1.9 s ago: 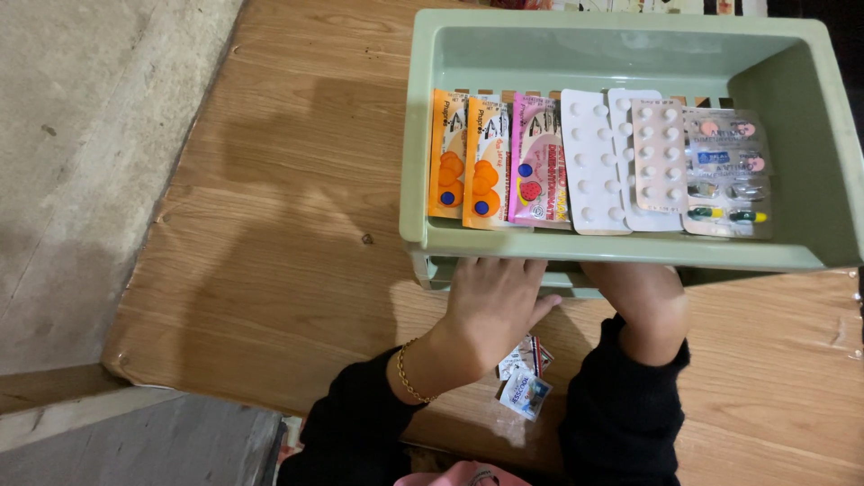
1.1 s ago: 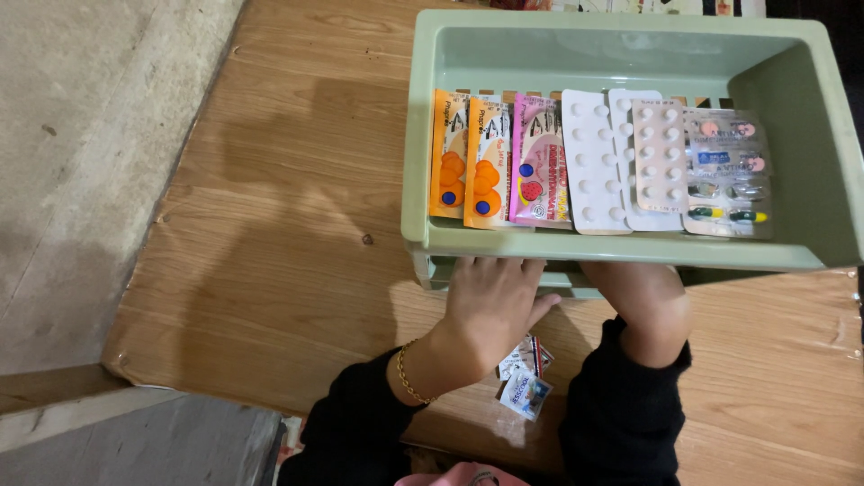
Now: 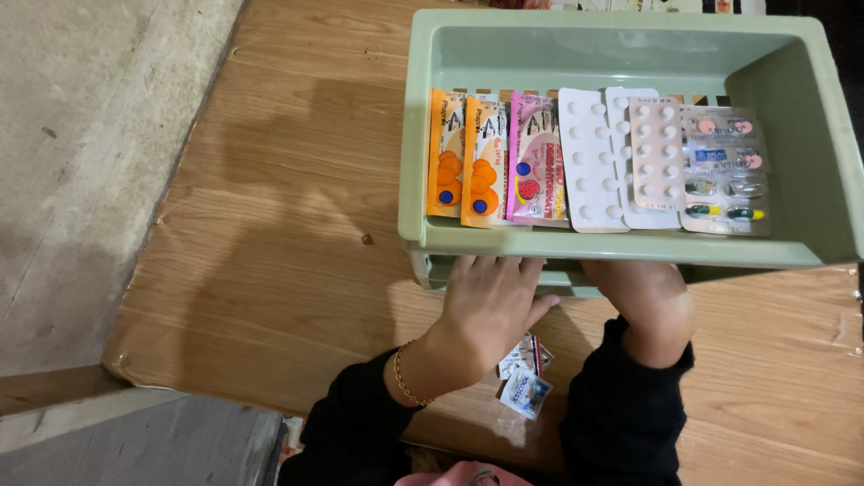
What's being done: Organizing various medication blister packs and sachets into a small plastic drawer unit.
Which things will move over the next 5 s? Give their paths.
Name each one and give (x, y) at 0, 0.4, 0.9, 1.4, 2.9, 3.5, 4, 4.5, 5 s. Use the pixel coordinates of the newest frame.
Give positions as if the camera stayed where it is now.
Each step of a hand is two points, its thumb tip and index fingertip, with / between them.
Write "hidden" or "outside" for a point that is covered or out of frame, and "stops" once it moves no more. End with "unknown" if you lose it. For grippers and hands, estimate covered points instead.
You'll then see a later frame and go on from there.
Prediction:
blue and white medicine packet: (525, 393) (525, 393) (532, 391) (537, 390) (517, 319) (544, 336) (545, 336) (543, 330) (543, 324)
small clear zip bag with red stripe: (533, 354) (533, 354) hidden hidden (533, 334) (557, 352) (559, 350) (558, 337) (572, 333)
left hand: (558, 301)/(532, 242) (556, 306)/(528, 253) (552, 391)/(559, 333) (527, 367)/(550, 330) (509, 321)/(515, 289) (533, 338)/(538, 314) (534, 337)/(539, 312) (535, 329)/(546, 306) (541, 325)/(552, 311)
right hand: (602, 229)/(602, 199) (588, 250)/(581, 226) (600, 277)/(616, 262) (699, 354)/(715, 301) (593, 292)/(580, 266) (627, 234)/(627, 248) (622, 245)/(620, 238) (631, 238)/(636, 229) (624, 231)/(615, 220)

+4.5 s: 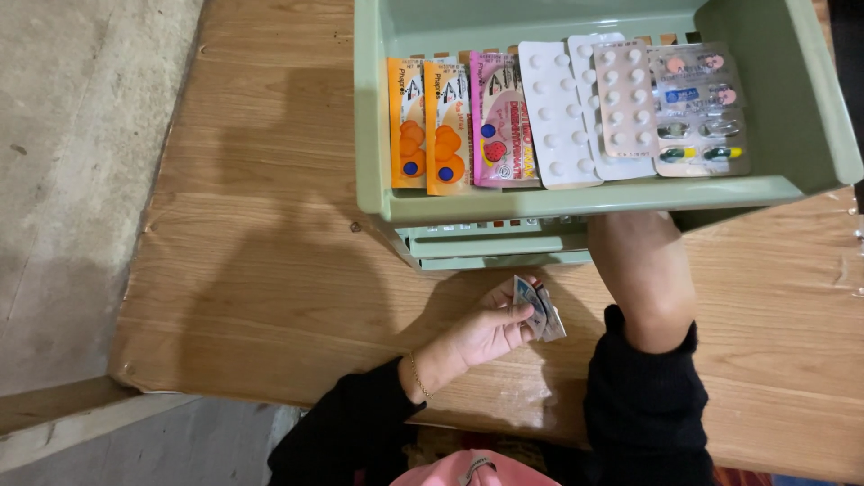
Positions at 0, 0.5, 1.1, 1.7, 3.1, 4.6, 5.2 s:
blue and white medicine packet: (532, 308) (531, 301) (530, 306) (531, 305) (532, 307) (522, 295) (508, 290)
small clear zip bag with red stripe: (549, 313) (562, 308) (554, 302) (547, 303) (547, 305) (541, 287) (536, 288)
silver pill strip with red print: hidden hidden hidden (567, 244) (547, 237) (624, 360) (587, 323)
left hand: (525, 307)/(533, 284) (529, 303)/(540, 288) (529, 309)/(549, 280) (530, 310)/(544, 287) (531, 312)/(547, 286) (525, 303)/(539, 278) (512, 294)/(529, 275)
right hand: (611, 207)/(616, 197) (602, 200)/(593, 190) (613, 211)/(624, 212) (590, 243)/(565, 220) (558, 242)/(566, 238) (600, 393)/(573, 319) (602, 315)/(546, 295)

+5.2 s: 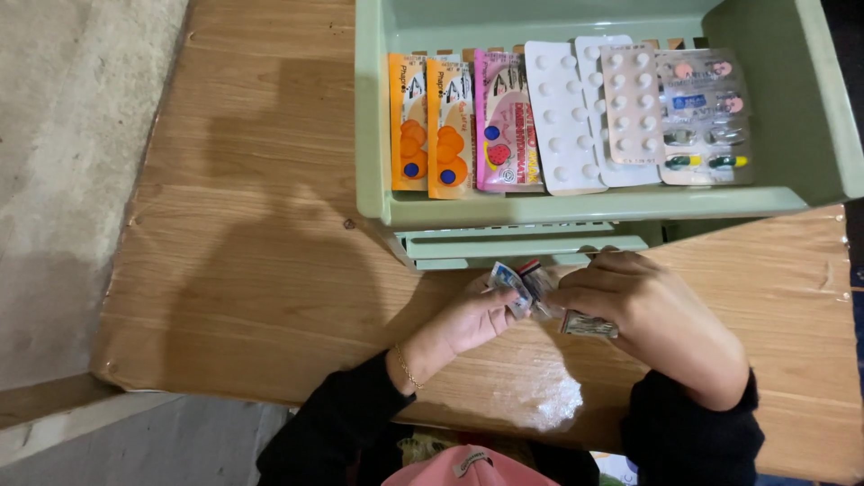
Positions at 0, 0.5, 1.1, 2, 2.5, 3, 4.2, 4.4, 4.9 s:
blue and white medicine packet: (509, 289) (506, 288) (516, 292) (518, 295) (519, 295) (522, 297) (525, 293) (525, 293) (526, 301)
small clear zip bag with red stripe: (537, 288) (558, 279) hidden hidden hidden hidden hidden hidden hidden
silver pill strip with red print: (590, 324) (637, 332) (602, 254) (577, 246) (592, 240) hidden hidden hidden (600, 257)
left hand: (513, 293)/(529, 274) (505, 288)/(523, 271) (513, 292)/(532, 269) (517, 295)/(535, 284) (518, 295)/(535, 282) (521, 298)/(540, 277) (523, 292)/(543, 272) (524, 291)/(543, 271) (529, 306)/(546, 287)
right hand: (604, 316)/(549, 296) (618, 317)/(585, 289) (637, 219)/(629, 230) (599, 254)/(599, 239) (606, 240)/(608, 219) (607, 214)/(598, 206) (608, 218)/(606, 222) (616, 214)/(616, 218) (637, 239)/(633, 229)

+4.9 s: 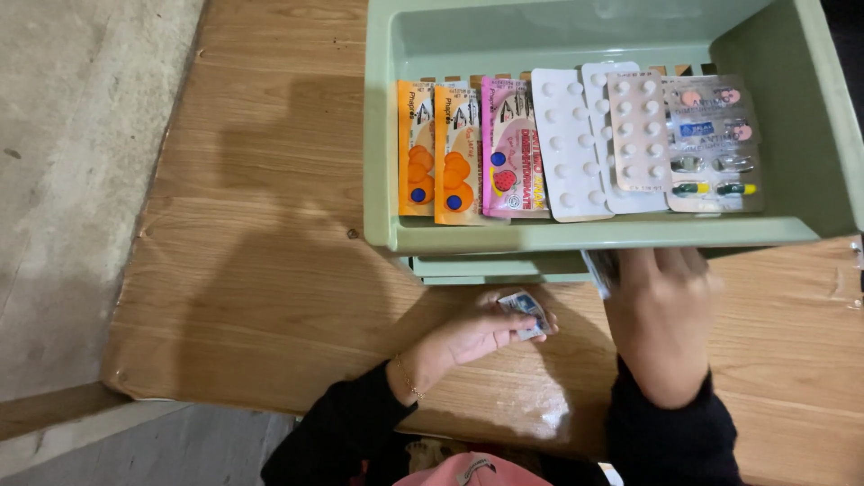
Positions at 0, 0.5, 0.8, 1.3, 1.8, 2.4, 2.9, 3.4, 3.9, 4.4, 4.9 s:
blue and white medicine packet: (525, 315) (495, 326) (492, 330) (497, 337) (498, 333) (500, 334) (509, 349) stops
silver pill strip with red print: (598, 273) (625, 319) (603, 322) (596, 316) (578, 321) (579, 337) (592, 268) hidden hidden hidden hidden
left hand: (528, 320)/(545, 300) (515, 358)/(533, 296) (524, 342)/(521, 318) (524, 333)/(531, 303) (517, 319)/(520, 313) (517, 319)/(525, 307) (536, 342)/(553, 320) (533, 341)/(553, 320) (536, 341)/(554, 321) (535, 343)/(554, 324) (537, 350)/(558, 329)
right hand: (634, 255)/(629, 245) (586, 325)/(588, 305) (573, 324)/(569, 304) (564, 321)/(563, 303) (549, 325)/(547, 306) (550, 335)/(546, 312) (615, 224)/(617, 207) (593, 197)/(598, 160) (600, 225)/(596, 198) (608, 197)/(610, 174) (601, 201)/(593, 164)

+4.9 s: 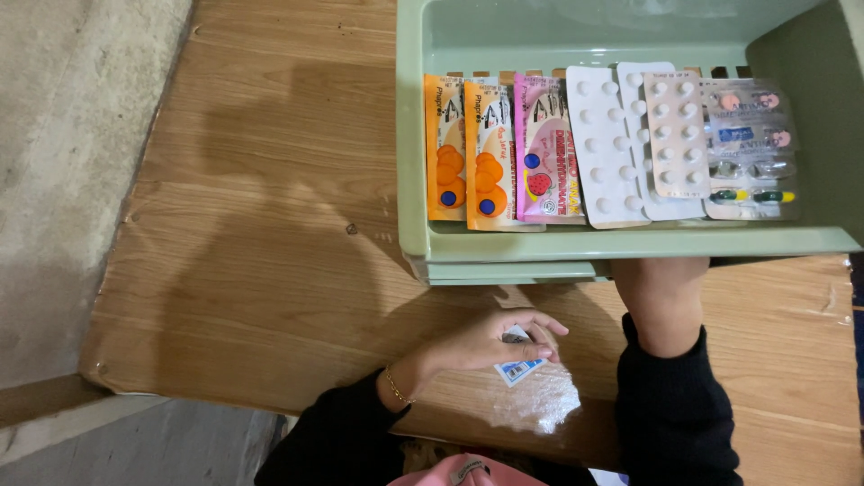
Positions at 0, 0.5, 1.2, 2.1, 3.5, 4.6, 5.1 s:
blue and white medicine packet: (518, 358) (519, 357) (526, 314) (530, 315) (530, 317) (520, 304) (511, 314)
left hand: (547, 355)/(566, 335) (547, 354)/(566, 336) (528, 328)/(536, 287) (530, 329)/(537, 288) (531, 333)/(541, 291) (512, 313)/(514, 268) (511, 316)/(517, 282)
right hand: (619, 208)/(614, 170) (619, 210)/(617, 180) (617, 278)/(618, 255) (633, 256)/(638, 248) (611, 263)/(603, 238) (626, 296)/(625, 263) (582, 309)/(617, 282)

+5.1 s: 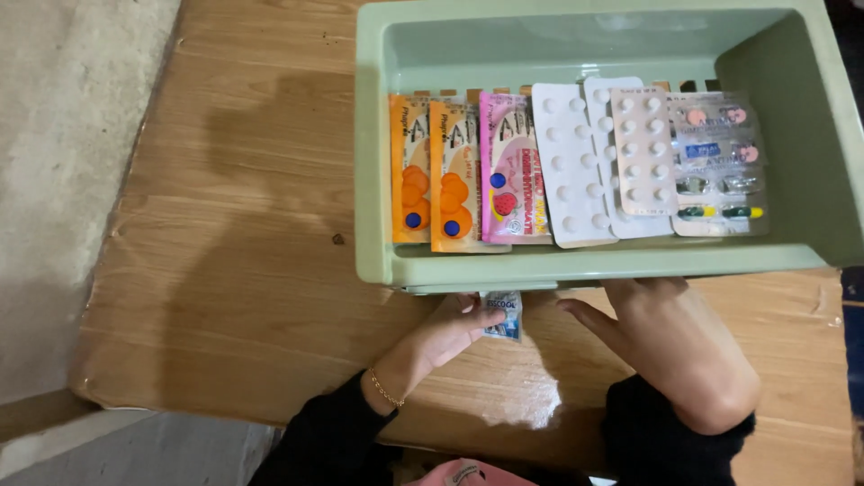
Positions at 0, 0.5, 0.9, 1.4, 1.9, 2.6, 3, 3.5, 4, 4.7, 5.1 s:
blue and white medicine packet: (501, 315) (512, 322) (505, 329) (510, 314) (505, 319) (581, 295) hidden hidden hidden hidden hidden
left hand: (500, 317)/(508, 282) (510, 334)/(517, 318) (506, 349)/(522, 326) (509, 332)/(513, 311) (513, 344)/(514, 286) (495, 353)/(525, 288) (494, 331)/(519, 285) (519, 344)/(546, 303) (515, 321)/(545, 299) (524, 318)/(551, 322) (510, 306)/(537, 311)
right hand: (568, 308)/(602, 281) (570, 379)/(534, 353) (550, 379)/(528, 346) (549, 364)/(527, 323) (553, 355)/(521, 332) (589, 346)/(589, 299) (595, 263)/(623, 240) (576, 260)/(583, 238) (575, 266)/(579, 242) (557, 277)/(574, 255) (556, 282)/(573, 257)

